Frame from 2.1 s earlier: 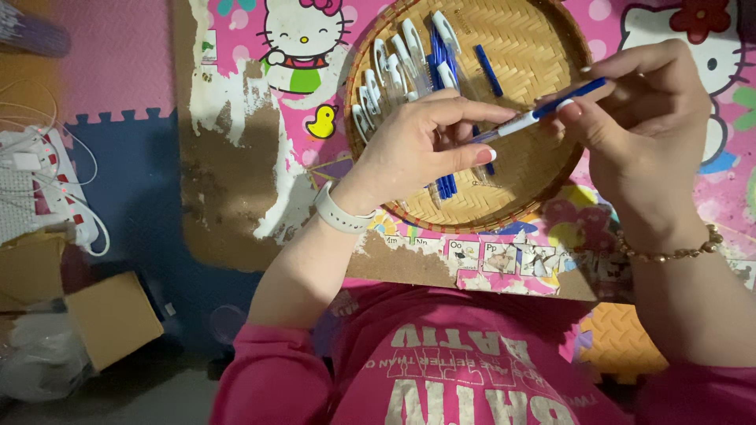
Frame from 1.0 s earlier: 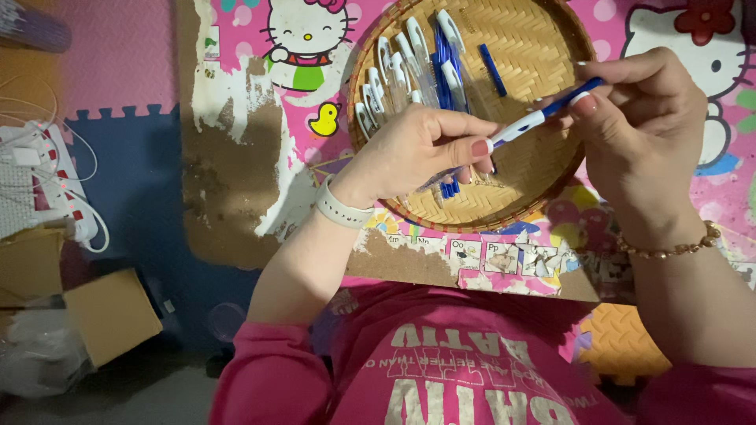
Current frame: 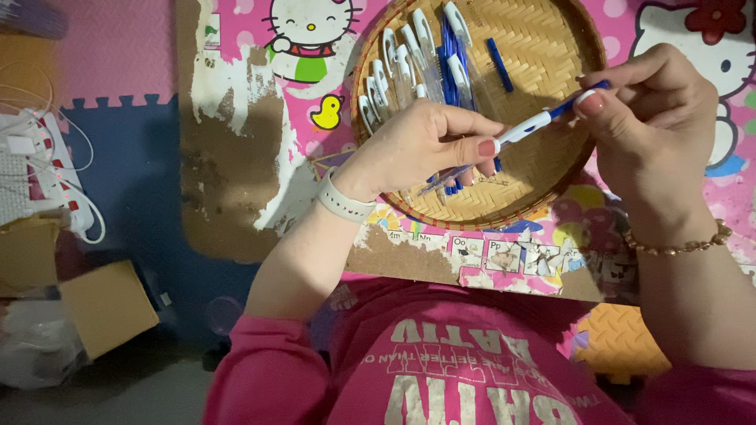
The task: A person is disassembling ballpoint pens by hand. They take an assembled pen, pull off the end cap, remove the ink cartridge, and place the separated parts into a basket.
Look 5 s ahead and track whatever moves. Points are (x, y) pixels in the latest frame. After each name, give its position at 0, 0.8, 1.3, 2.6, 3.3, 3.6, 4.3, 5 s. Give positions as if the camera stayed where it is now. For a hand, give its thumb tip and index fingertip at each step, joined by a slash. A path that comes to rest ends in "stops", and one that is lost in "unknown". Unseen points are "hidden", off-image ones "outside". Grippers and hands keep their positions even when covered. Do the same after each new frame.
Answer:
blue and white ballpoint pen: (510, 137) (510, 138) (507, 135) (499, 119) stops
left hand: (495, 150)/(513, 137) (497, 150)/(516, 137) (495, 148)/(514, 132) (486, 132)/(508, 111) (484, 135)/(502, 119) stops
right hand: (581, 94)/(598, 87) (604, 82)/(604, 93) (596, 86)/(598, 94) (607, 57)/(623, 58) (577, 69)/(592, 64) (586, 57)/(599, 66) (621, 49)/(621, 49) (595, 60)/(586, 52)

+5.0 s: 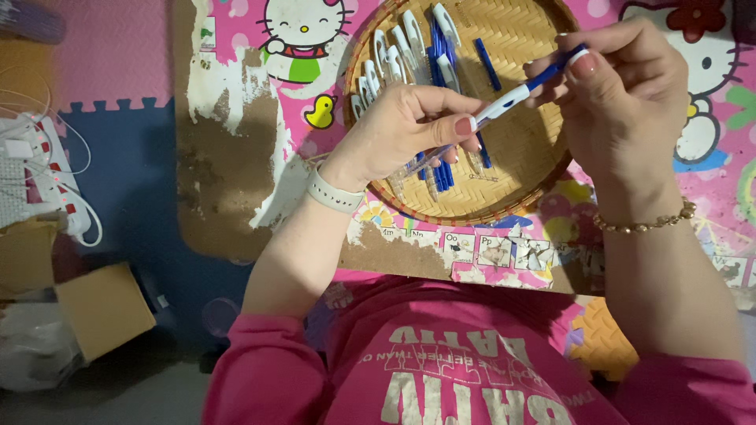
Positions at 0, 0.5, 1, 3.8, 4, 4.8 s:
blue pen end cap: (487, 65) (487, 65) (487, 65) (487, 65) (487, 65) (504, 73)
left hand: (472, 127)/(490, 112) (473, 123)/(488, 113) (473, 124)/(488, 113) (468, 95)/(489, 91) (434, 63)/(463, 65) (437, 62)/(439, 53)
right hand: (577, 55)/(570, 48) (545, 69)/(546, 61) (537, 75)/(542, 71) unknown

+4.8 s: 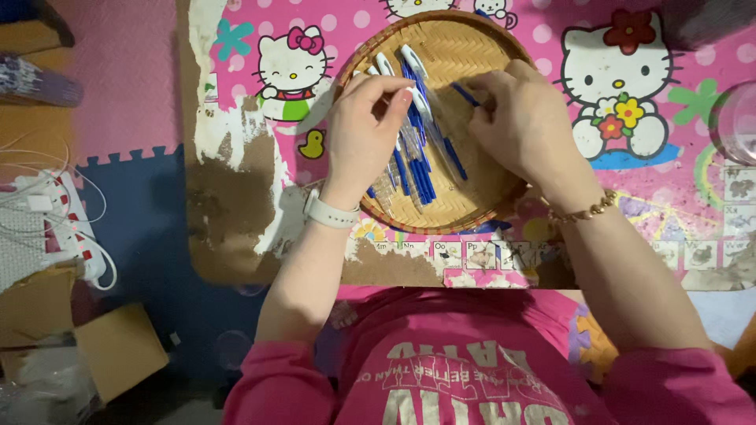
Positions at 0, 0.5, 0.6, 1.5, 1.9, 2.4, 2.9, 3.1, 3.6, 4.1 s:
clear pen barrel with white clip: (433, 130) (433, 130) (436, 130) (454, 130) (452, 138) (486, 112) (493, 106) (492, 104) (471, 125) (472, 118)
left hand: (407, 93)/(409, 86) (445, 90)/(424, 86) (452, 83)/(441, 76) (401, 61)/(400, 44) (392, 59)/(393, 44) (405, 74)/(418, 62) (443, 40)/(416, 39) (434, 47)/(417, 59) (427, 59)/(433, 35) (439, 70)/(443, 55)
right hand: (485, 111)/(470, 80) (476, 108)/(474, 91) (467, 113)/(464, 99) (456, 132)/(445, 106) (450, 138)/(446, 121) (483, 107)/(487, 89) (490, 92)/(496, 76) (490, 93)/(493, 76) (463, 123)/(465, 108) (461, 113)/(468, 102)

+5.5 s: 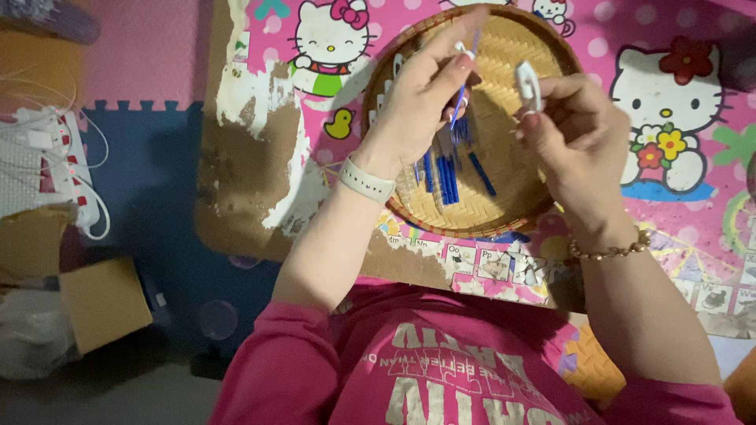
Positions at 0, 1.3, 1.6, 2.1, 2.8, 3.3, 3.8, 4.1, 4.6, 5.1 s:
clear pen barrel with white clip: (535, 116) (509, 135) (521, 117) (524, 119) (535, 115) (533, 110) (520, 112) (526, 113) (522, 117) (515, 122)
thin blue ink cartridge: (464, 80) (436, 39) (460, 46) (459, 42) (469, 50) (476, 55) (474, 48) (472, 44) (465, 56) (477, 65)
left hand: (468, 63)/(485, 26) (417, 28)/outside (440, 40)/(429, 5) (446, 41)/(427, 0) (469, 47)/(490, 26) (486, 53)/(511, 47) (485, 56)/(501, 59) (490, 50)/(508, 41) (474, 56)/(504, 25) (482, 64)/(470, 8)
right hand: (524, 111)/(529, 96) (477, 131)/(498, 136) (515, 111)/(500, 116) (520, 113)/(504, 113) (528, 110)/(520, 94) (526, 106)/(522, 92) (514, 109)/(509, 93) (516, 111)/(512, 98) (512, 116)/(506, 102) (507, 123)/(501, 104)

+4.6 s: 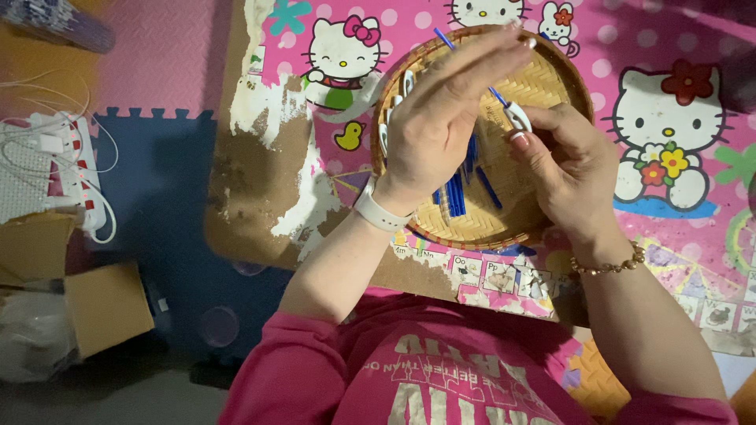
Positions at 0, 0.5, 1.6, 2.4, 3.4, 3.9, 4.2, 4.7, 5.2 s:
clear pen barrel with white clip: (528, 133) (522, 138) (584, 94) (529, 129) (518, 141) stops
thin blue ink cartridge: (478, 77) (490, 84) (582, 98) (529, 129) (518, 141) stops
blue pen end cap: (488, 188) (488, 188) (504, 196) (505, 80) (479, 84) (485, 80) (483, 76) stops
left hand: (484, 75)/(514, 48) (492, 83)/(481, 31) (498, 194)/(489, 185) (487, 90)/(501, 57) (485, 86)/(479, 21) (480, 77)/(474, 52) (479, 75)/(476, 47) stops
right hand: (518, 132)/(512, 119) (513, 139)/(507, 120) (584, 93)/(579, 85) (528, 127)/(525, 92) (518, 136)/(508, 109) (514, 152)/(506, 115) (515, 148)/(508, 130) (515, 147)/(506, 135) (509, 148)/(518, 123)

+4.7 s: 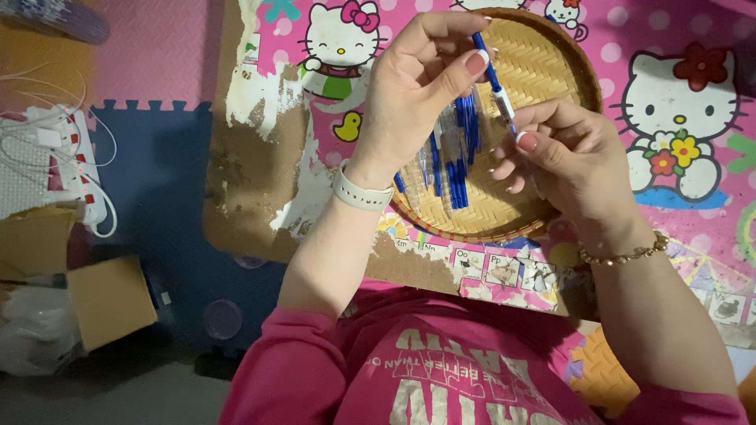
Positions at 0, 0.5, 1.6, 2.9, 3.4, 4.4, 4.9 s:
clear pen barrel with white clip: (514, 130) (517, 129) (517, 131) (510, 157) (509, 156) (504, 158) (501, 158)
thin blue ink cartridge: (514, 130) (517, 129) (517, 131) (502, 174) (492, 174) (487, 175) (484, 173)
blue pen end cap: (486, 61) (482, 58) (482, 59) (542, 89) (562, 102) (559, 105) (552, 107)
left hand: (481, 60)/(481, 28) (479, 57)/(475, 29) (481, 60)/(476, 36) (527, 150)/(550, 60) (527, 153)/(549, 63) (522, 152)/(546, 69) (522, 152)/(545, 71)
right hand: (519, 137)/(510, 124) (513, 138)/(523, 112) (515, 142)/(520, 109) (580, 90)/(564, 74) (564, 100)/(581, 85) (560, 101)/(585, 91) (547, 111)/(573, 99)

